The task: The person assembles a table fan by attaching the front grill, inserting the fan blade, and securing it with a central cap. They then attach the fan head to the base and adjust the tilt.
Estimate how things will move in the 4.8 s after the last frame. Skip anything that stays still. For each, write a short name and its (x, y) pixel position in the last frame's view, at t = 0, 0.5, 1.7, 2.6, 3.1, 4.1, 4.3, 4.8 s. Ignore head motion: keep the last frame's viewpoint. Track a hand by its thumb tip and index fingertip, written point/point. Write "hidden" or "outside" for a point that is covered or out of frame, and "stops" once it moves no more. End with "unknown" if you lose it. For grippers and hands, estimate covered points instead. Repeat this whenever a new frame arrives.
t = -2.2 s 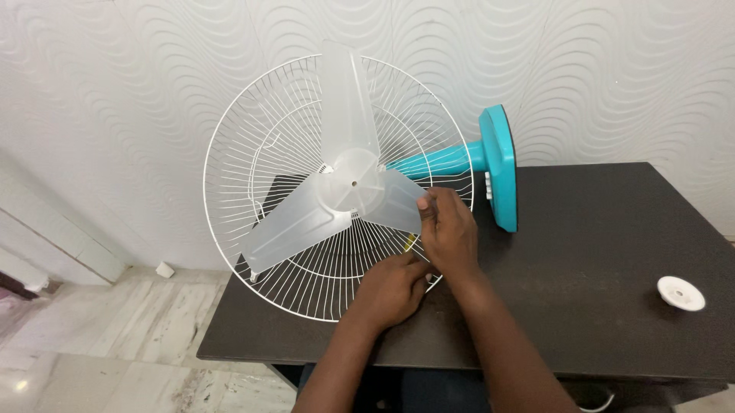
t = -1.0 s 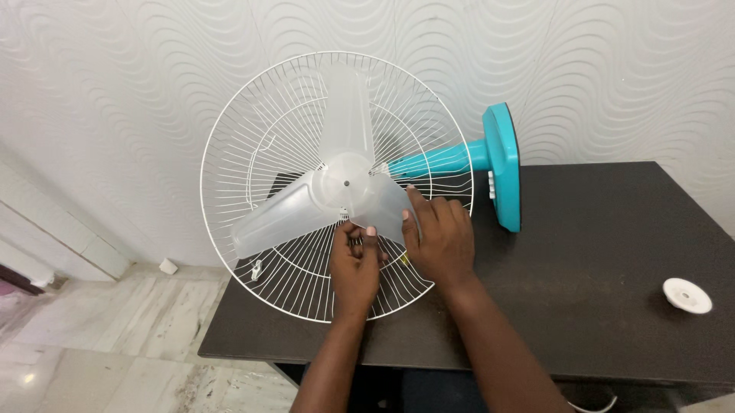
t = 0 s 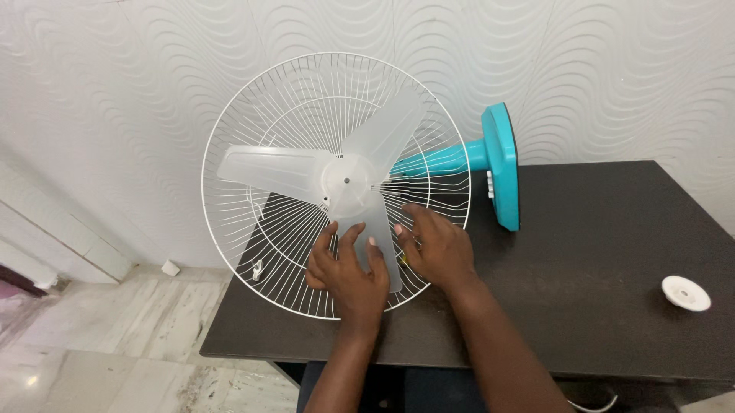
table fan with white wire grill and teal base: (386, 172) (384, 177) (391, 164) (394, 161) (396, 164) (356, 195) (350, 188) (344, 183)
translucent three-wing fan blade: (347, 181) (345, 182) (356, 178) (359, 177) (360, 180) (373, 162) (372, 151) (374, 155)
left hand: (375, 243)/(358, 225) (385, 250)/(333, 218) (346, 233)/(314, 202) (356, 193)/(358, 179) (297, 270)/(267, 264) (266, 255)/(260, 241) (270, 234)/(259, 225) (285, 216)/(258, 208)
right hand: (396, 225)/(406, 205) (394, 257)/(385, 224) (361, 298)/(345, 268) (361, 299)/(356, 277) (360, 300)/(343, 264) (380, 218)/(390, 166) (373, 210)/(391, 163) (371, 205)/(393, 168)

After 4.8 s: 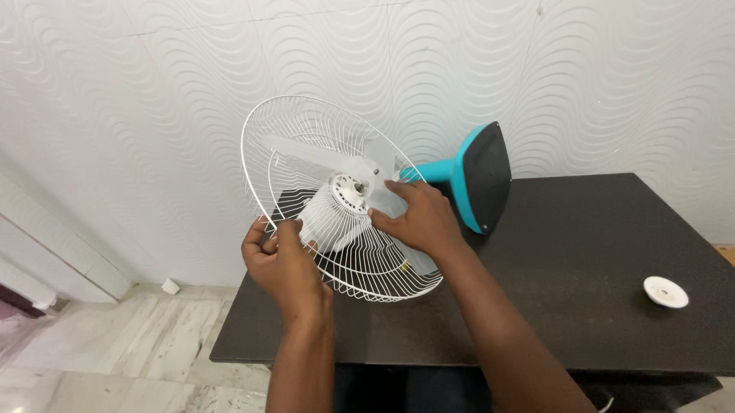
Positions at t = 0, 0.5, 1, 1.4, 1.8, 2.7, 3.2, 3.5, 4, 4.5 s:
table fan with white wire grill and teal base: (348, 195) (347, 201) (347, 200) (344, 200) (348, 206) (345, 201) (343, 214) stops
translucent three-wing fan blade: (373, 172) (372, 179) (372, 178) (371, 179) (372, 180) (372, 180) (361, 186) (352, 194) (343, 195) (350, 188)
left hand: (293, 225)/(269, 219) (294, 234)/(267, 225) (291, 238)/(266, 229) (291, 241)/(267, 232) (285, 225)/(272, 231) (286, 223)/(273, 233) (266, 255)/(260, 251) (254, 276)/(249, 265) (274, 282)/(252, 277) (317, 250)/(304, 241)
right hand: (371, 216)/(390, 184) (369, 224)/(387, 186) (367, 226)/(388, 189) (368, 215)/(387, 195) (382, 199)/(381, 184) (364, 221)/(378, 187) (363, 243)/(370, 195) (356, 250)/(358, 202) (362, 252)/(357, 213) (366, 251)/(364, 216)

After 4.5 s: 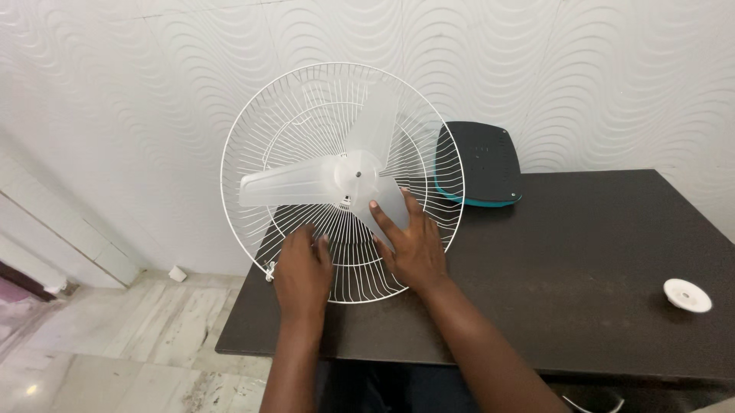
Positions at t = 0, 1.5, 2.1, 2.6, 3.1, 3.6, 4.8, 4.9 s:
translucent three-wing fan blade: (358, 174) (351, 180) (345, 179) (348, 180) stops
white round blade cap: (687, 295) (687, 295) (682, 289) (590, 254) (481, 212) (378, 209) (379, 199) (373, 188)
left hand: (324, 236)/(310, 227) (375, 228)/(369, 232) (372, 224)/(367, 230) (374, 225)/(369, 229) (376, 228)/(371, 232) stops
right hand: (373, 239)/(372, 203) (480, 212)/(497, 204) (583, 240)/(636, 256) (551, 244)/(574, 239) (465, 217)/(485, 194) (378, 228)/(377, 205) (379, 213)/(384, 191) (374, 203)/(380, 182)

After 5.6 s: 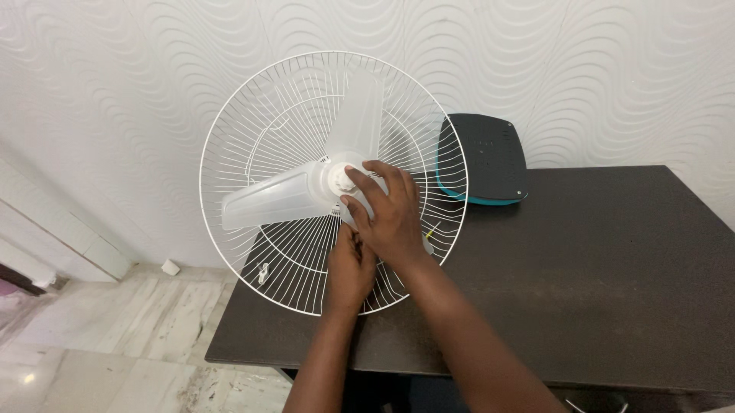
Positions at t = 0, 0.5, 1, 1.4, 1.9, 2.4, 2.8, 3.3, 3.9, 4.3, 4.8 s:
table fan with white wire grill and teal base: (338, 208) (338, 208) (338, 208) (338, 208) (338, 201) (341, 201) (340, 198) (346, 194) stops
left hand: (372, 238)/(367, 234) (371, 231)/(368, 232) (372, 231)/(368, 232) (371, 228)/(367, 229) (374, 226)/(367, 233) (377, 225)/(363, 235) (375, 226)/(346, 225) (353, 191)/(329, 175) (342, 180)/(339, 164) (352, 176)/(337, 171) (361, 193)/(333, 158)
right hand: (343, 199)/(352, 168) (381, 208)/(396, 190) (382, 218)/(407, 215) (451, 192)/(470, 183) (440, 204)/(433, 202) (455, 199)/(452, 217) (454, 198)/(451, 216) stops

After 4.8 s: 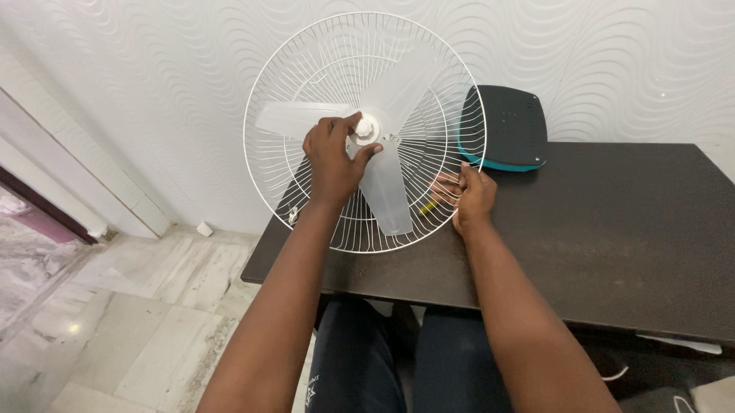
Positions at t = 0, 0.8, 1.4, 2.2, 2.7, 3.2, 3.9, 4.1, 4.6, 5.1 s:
left hand: (383, 150)/(359, 115) (386, 158)/(357, 112) (371, 157)/(362, 115) (365, 155)/(354, 113) stops

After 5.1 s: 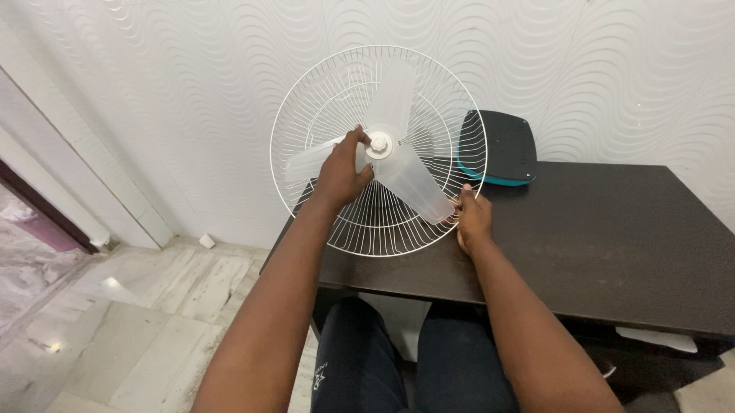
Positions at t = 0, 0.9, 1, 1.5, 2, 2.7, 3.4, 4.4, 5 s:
right hand: (468, 185)/(460, 201) (467, 184)/(460, 201) (467, 184)/(461, 201) (469, 185)/(460, 200) (470, 187)/(466, 196) (389, 156)/(408, 131) (393, 156)/(410, 151) (392, 160)/(416, 161) (396, 156)/(418, 164)

